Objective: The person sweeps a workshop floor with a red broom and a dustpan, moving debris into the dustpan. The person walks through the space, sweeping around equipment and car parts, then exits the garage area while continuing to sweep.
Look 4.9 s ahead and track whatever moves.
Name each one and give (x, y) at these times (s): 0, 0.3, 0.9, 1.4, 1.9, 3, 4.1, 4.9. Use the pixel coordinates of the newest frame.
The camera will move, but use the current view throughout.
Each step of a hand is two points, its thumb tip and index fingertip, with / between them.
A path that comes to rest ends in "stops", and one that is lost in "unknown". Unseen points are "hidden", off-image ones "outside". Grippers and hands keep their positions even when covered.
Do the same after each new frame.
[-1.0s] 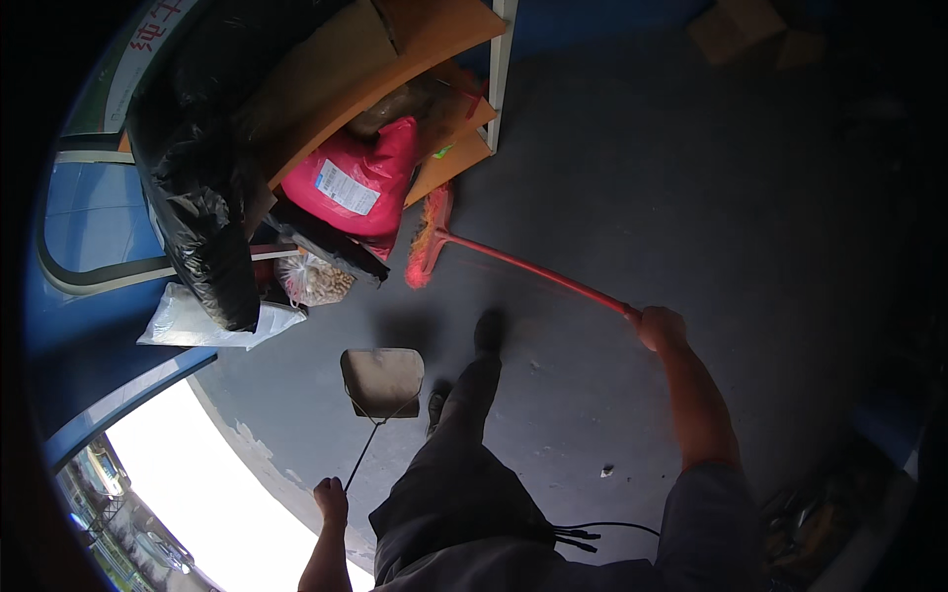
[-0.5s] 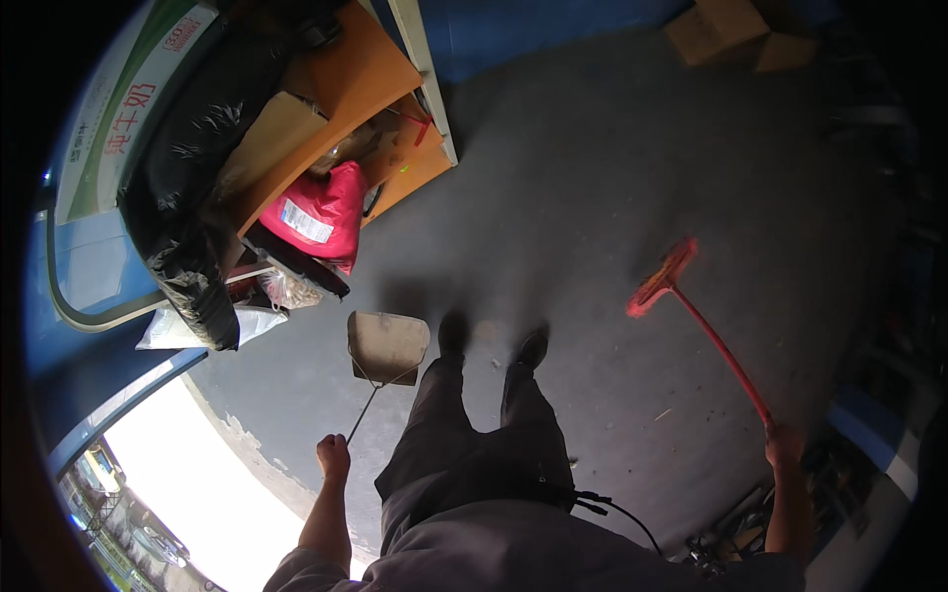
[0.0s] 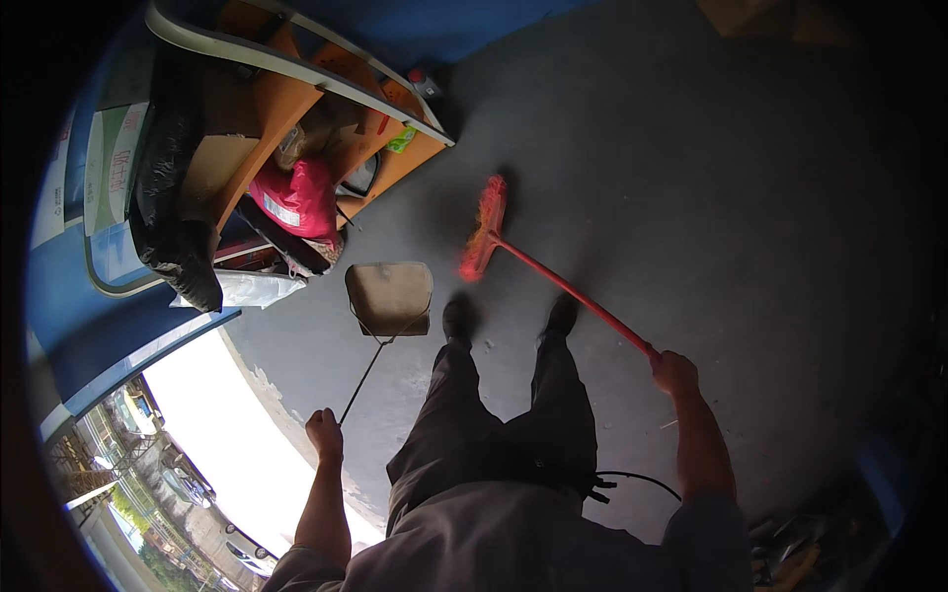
red broom: (526, 260) (706, 324) (503, 60) (642, 128) (714, 126) (759, 72) (853, 223) (876, 201)
long-handled metal dustpan: (388, 300) (409, 288) (447, 227) (438, 199) (471, 177) (662, 99) (763, 65) (869, 88)
left hand: (326, 412)/(332, 425) (351, 393)/(354, 405) (387, 333)/(386, 347) (392, 300)/(392, 316) (411, 276)/(409, 293) (618, 174)/(616, 194) (754, 55)/(740, 54) unknown
right hand: (658, 359)/(669, 372) (763, 440)/(765, 457) (655, 67)/(682, 82) (779, 227)/(801, 261) (803, 283)/(801, 318) (836, 187)/(838, 205) (781, 403)/(772, 417) (778, 481)/(767, 490)

